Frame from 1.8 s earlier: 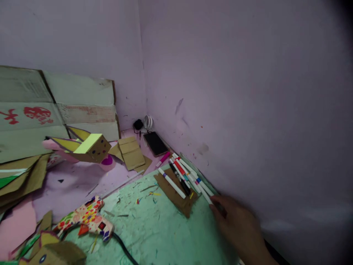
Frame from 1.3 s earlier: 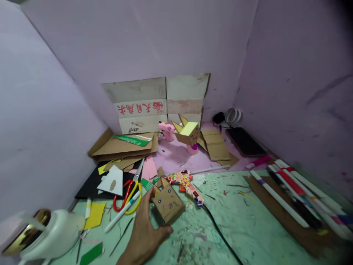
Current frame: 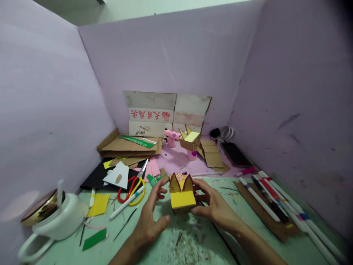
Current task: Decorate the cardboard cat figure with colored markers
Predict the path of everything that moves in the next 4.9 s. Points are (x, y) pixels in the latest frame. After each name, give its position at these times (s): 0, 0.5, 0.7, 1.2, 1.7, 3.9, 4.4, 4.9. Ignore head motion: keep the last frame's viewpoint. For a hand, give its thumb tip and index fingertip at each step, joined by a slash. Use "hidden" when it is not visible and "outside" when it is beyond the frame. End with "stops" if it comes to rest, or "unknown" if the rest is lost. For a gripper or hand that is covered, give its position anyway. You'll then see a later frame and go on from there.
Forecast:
cardboard cat head with yellow top: (182, 197) (180, 202) (179, 206) (169, 156) (171, 153) (173, 157) stops
white marker with light blue band: (127, 202) (127, 202) (127, 202) hidden hidden hidden (100, 194) (96, 198)
left hand: (184, 214)/(179, 180) (180, 198)/(181, 192) (190, 221)/(188, 187) (185, 154)/(183, 152) (187, 151)/(183, 143) (119, 195)/(117, 199) (116, 208)/(120, 200) (134, 184)/(136, 180)
right hand: (208, 208)/(203, 180) (207, 211)/(200, 185) (208, 211)/(200, 185) (218, 185)/(215, 175) (217, 187)/(214, 179) unknown

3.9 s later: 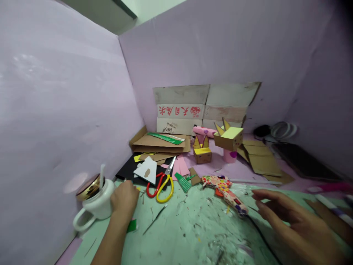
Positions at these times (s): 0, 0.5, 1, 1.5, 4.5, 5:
left hand: (150, 184)/(148, 188) (147, 197)/(150, 190) (163, 176)/(165, 173) (189, 184)/(195, 184) unknown

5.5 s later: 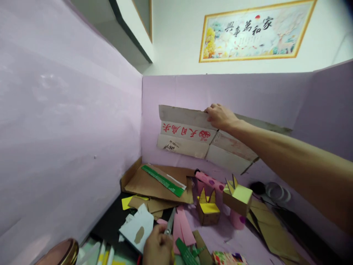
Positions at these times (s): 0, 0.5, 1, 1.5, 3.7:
cat figure with cardboard head and pink spotted body: (232, 197) (232, 197) (232, 197) (232, 197) (273, 174)
white flattened carton with red characters: (210, 136) (211, 144) (210, 148) (205, 152) hidden
large brown cardboard sheet with green AD print: (159, 183) (159, 183) (157, 178) (147, 179) (187, 183)
ruler in green sleeve: (164, 180) (164, 180) (164, 180) (158, 175) (176, 185)
right hand: (223, 118)/(222, 113) (223, 127)/(223, 123) (221, 133)/(221, 129) (214, 136)/(215, 131) (298, 181)/(301, 176)

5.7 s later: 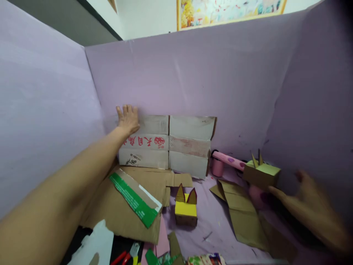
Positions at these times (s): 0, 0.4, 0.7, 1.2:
folded brown cardboard pieces: (242, 213) (242, 213) (242, 213) (232, 203)
left hand: (154, 118)/(153, 109) (155, 128)/(154, 109) (152, 130)/(155, 116) (156, 134)/(155, 122)
right hand: (287, 181)/(298, 164) (219, 221)/(222, 183) (219, 203)/(221, 172) (253, 211)/(267, 204)

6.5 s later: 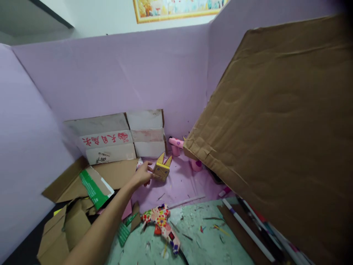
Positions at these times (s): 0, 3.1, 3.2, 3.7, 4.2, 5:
cardboard cat head with yellow top: (162, 170) hidden hidden (143, 205) stops
large brown cardboard sheet with green AD print: hidden hidden hidden hidden (227, 176) outside
colorful patterned glue gun: (162, 224) (154, 232) (154, 230) (178, 195) hidden hidden
left hand: (176, 169)/(173, 165) (198, 243)/(192, 223) (196, 242)/(192, 223) (217, 207)/(212, 196) (192, 262)/(194, 250) outside

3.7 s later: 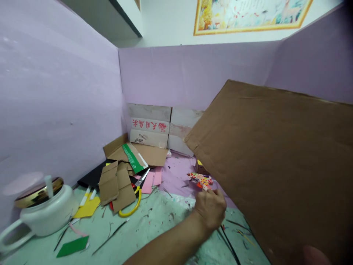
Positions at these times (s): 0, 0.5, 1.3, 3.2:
large brown cardboard sheet with green AD print: hidden (265, 176) (156, 213) (153, 217)
colorful patterned glue gun: (203, 182) hidden hidden (189, 204)
left hand: (242, 205)/(237, 195) (213, 232)/(216, 226) (135, 212)/(137, 201) (151, 215)/(153, 192)

